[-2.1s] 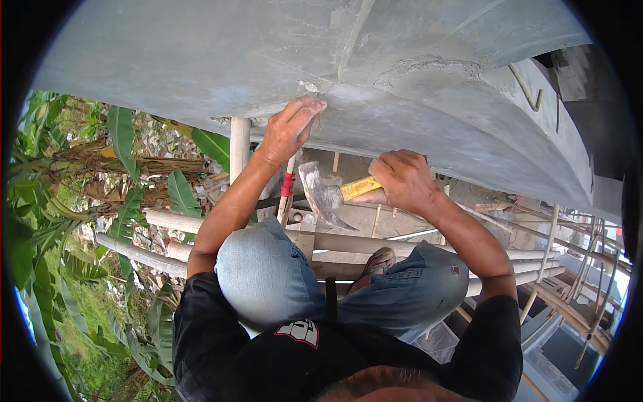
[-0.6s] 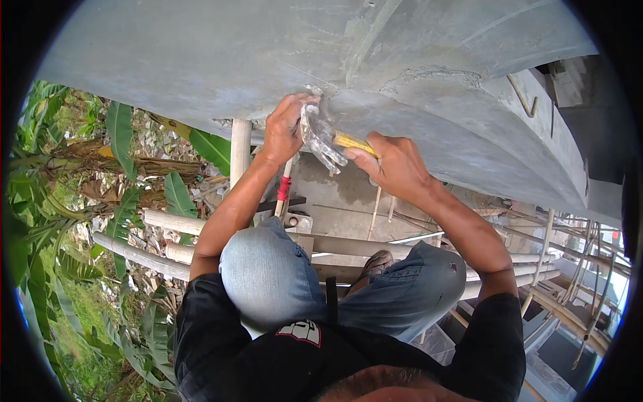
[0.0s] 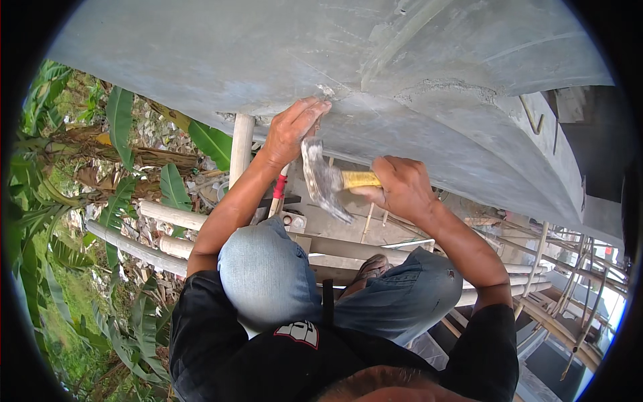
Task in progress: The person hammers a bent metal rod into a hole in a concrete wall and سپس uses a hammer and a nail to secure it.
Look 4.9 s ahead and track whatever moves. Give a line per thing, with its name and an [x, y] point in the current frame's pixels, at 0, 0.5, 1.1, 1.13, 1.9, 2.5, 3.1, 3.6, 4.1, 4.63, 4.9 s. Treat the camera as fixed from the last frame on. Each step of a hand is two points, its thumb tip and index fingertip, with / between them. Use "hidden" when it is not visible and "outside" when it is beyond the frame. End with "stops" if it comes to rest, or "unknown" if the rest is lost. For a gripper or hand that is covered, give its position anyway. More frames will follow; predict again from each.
claw hammer with yellow handle: [349, 180] [343, 159] [339, 185] [336, 187] [338, 162] [314, 148] [413, 153] [412, 183] [402, 179] [414, 184] [418, 193]
long metal nail: hidden hidden hidden hidden hidden hidden hidden [339, 150] [338, 159] [363, 155] [364, 136]
left hand: [313, 121]/[327, 104] [318, 123]/[331, 103] [316, 103]/[323, 95] [316, 103]/[323, 94] [312, 104]/[314, 93] [300, 100]/[307, 89] [344, 123]/[347, 116] [345, 150]/[348, 145] [346, 156]/[347, 151] [355, 144]/[361, 142] [357, 130]/[364, 127]
right hand: [353, 187]/[381, 173] [348, 183]/[379, 170] [342, 200]/[377, 180] [340, 201]/[376, 179] [343, 177]/[373, 167] [326, 173]/[359, 158] [414, 163]/[418, 163] [409, 187]/[416, 188] [404, 183]/[408, 185] [409, 189]/[416, 188] [410, 199]/[423, 195]

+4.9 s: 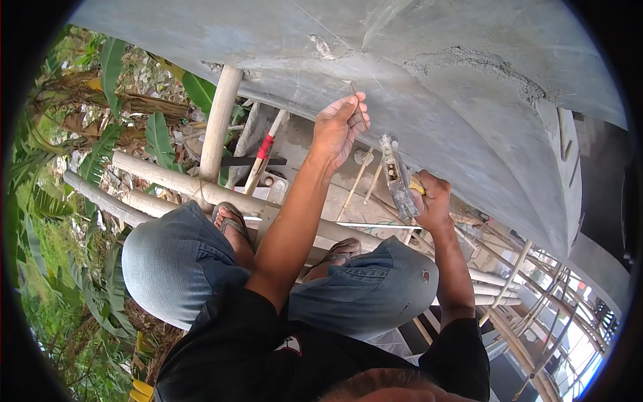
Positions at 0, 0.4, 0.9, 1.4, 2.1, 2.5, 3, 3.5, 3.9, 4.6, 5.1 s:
claw hammer with yellow handle: [409, 184] [402, 192] [387, 191] [388, 208] [389, 174] [380, 181] [367, 182] [353, 173] [355, 175] [360, 146] [366, 141]
long metal nail: [359, 107] [360, 102] [354, 101] [356, 101] [357, 103] [352, 101] [344, 99] [339, 95] [342, 96] [340, 88] [344, 87]
left hand: [352, 98]/[361, 96] [352, 93]/[362, 93] [347, 90]/[359, 91] [350, 90]/[360, 92] [351, 90]/[362, 91] [346, 91]/[357, 92] [341, 87]/[351, 89] stops
right hand: [399, 189]/[415, 188] [390, 201]/[412, 191] [371, 196]/[396, 179] [377, 181]/[396, 175] [380, 168]/[401, 166] [373, 191]/[397, 180] [361, 184]/[387, 169] [353, 179]/[385, 169] [356, 189]/[387, 178] [357, 182]/[392, 173] [364, 164]/[397, 160]

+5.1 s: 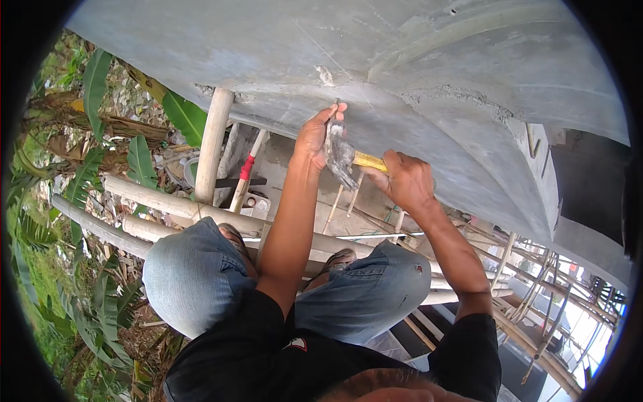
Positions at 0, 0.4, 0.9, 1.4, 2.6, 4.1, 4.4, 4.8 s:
claw hammer with yellow handle: [360, 159] [357, 185] [340, 165] [345, 162] [345, 207] [357, 189] [353, 218] [353, 162]
right hand: [360, 179]/[388, 173] [359, 196]/[384, 187] [348, 192]/[378, 179] [351, 182]/[381, 173] [351, 217]/[380, 199] [364, 201]/[385, 189] [356, 214]/[382, 198] [357, 189]/[385, 180]

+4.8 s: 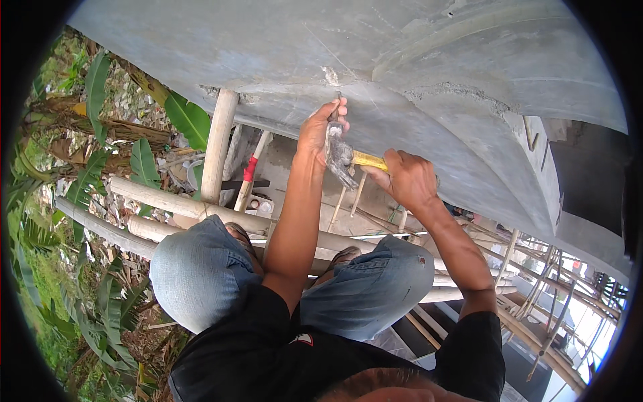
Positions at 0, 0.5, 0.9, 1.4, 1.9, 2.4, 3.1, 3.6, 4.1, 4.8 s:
claw hammer with yellow handle: [360, 159] [359, 190] [360, 194] [361, 213] [372, 162] [373, 190] [390, 204] [395, 179] [376, 181] [379, 175]
left hand: [333, 101]/[341, 102] [340, 109]/[345, 108] [335, 104]/[342, 103] [339, 103]/[347, 103] [339, 101]/[346, 101] [340, 105]/[346, 104] [338, 94]/[346, 94] [341, 91]/[348, 91] [339, 102]/[347, 101] [332, 90]/[340, 91]
right hand: [363, 185]/[390, 176] [364, 199]/[389, 187] [364, 203]/[388, 190] [361, 218]/[387, 195] [370, 188]/[394, 177] [372, 198]/[394, 184] [373, 193]/[398, 175] [377, 182]/[399, 172] [372, 193]/[394, 181] [368, 173]/[394, 165]

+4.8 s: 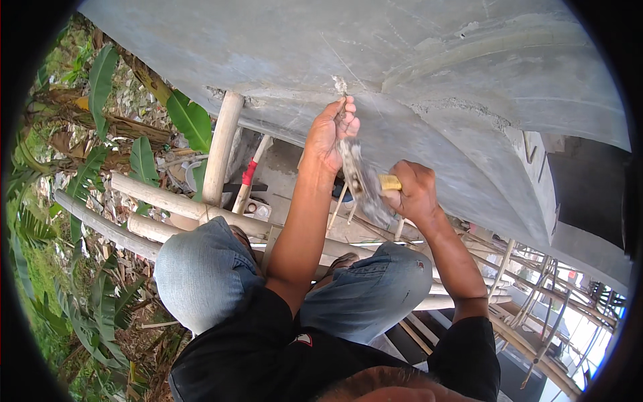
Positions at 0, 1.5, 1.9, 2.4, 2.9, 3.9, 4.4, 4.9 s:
claw hammer with yellow handle: [383, 183] [332, 174] [340, 168] [328, 180] [331, 159] [323, 175] [329, 174] [327, 184]
long metal nail: [344, 110] [322, 108] [317, 105] [322, 108] [322, 110] [323, 108] [316, 109] [323, 113]
left hand: [340, 98]/[348, 99] [333, 102]/[330, 99] [329, 97]/[328, 92] [330, 102]/[333, 94] [332, 104]/[332, 97] [330, 102]/[329, 94] [322, 108]/[323, 103] [328, 108]/[329, 102]
right hand: [372, 180]/[397, 173] [344, 185]/[372, 176] [348, 187]/[373, 177] [341, 197]/[369, 181] [342, 186]/[372, 177] [338, 178]/[367, 170] [344, 189]/[369, 179] [340, 198]/[369, 186]

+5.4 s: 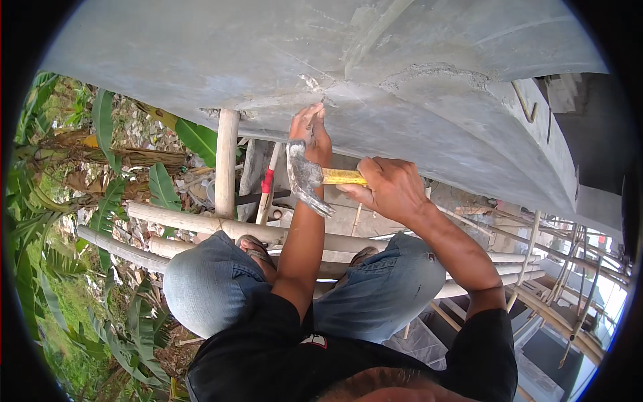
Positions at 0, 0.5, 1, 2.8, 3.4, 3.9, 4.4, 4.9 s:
claw hammer with yellow handle: [331, 177] [378, 190] [367, 164] [343, 155] [385, 178] [366, 188] [332, 155] [359, 166]
long metal nail: [314, 115] [329, 113] [331, 112] [313, 108] [321, 123] [318, 129] [321, 114] [326, 118]
left hand: [319, 113]/[319, 107] [329, 119]/[332, 106] [333, 118]/[334, 103] [318, 104]/[318, 97] [326, 111]/[326, 105] stops
right hand: [347, 188]/[371, 174] [378, 194]/[397, 184] [372, 181]/[395, 171] [352, 168]/[377, 157] [388, 187]/[406, 182] [368, 195]/[391, 181] [346, 174]/[374, 161] [364, 182]/[390, 172]

